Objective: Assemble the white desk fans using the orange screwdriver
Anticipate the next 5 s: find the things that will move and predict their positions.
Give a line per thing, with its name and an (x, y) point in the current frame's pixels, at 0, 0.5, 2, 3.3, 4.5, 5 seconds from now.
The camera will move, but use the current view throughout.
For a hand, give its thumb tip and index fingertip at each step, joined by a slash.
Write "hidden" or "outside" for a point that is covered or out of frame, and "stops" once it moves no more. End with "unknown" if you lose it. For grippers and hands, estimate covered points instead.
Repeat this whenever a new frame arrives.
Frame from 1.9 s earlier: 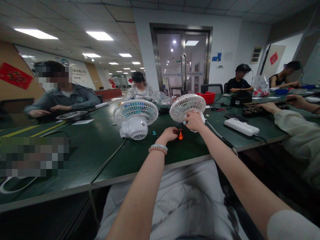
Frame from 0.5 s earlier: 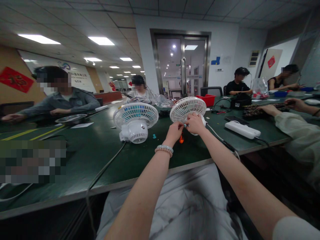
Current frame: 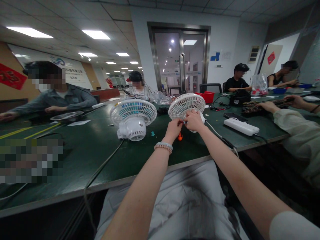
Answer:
orange and black screwdriver: (180, 136) (180, 136) (180, 136) (180, 136) (162, 124) (162, 124)
left hand: (182, 124)/(184, 123) (181, 125)/(184, 123) (180, 131)/(184, 124) (176, 135)/(178, 132) (156, 119)/(156, 122) (157, 119)/(158, 123)

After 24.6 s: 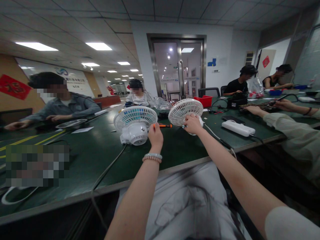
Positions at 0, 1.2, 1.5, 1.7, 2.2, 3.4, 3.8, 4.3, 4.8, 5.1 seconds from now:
left hand: (157, 124)/(159, 129) (155, 125)/(159, 128) (155, 124)/(159, 125) (155, 125)/(159, 126) (156, 124)/(158, 126) (156, 124)/(159, 125) (155, 126)/(160, 124) (155, 125)/(158, 122) stops

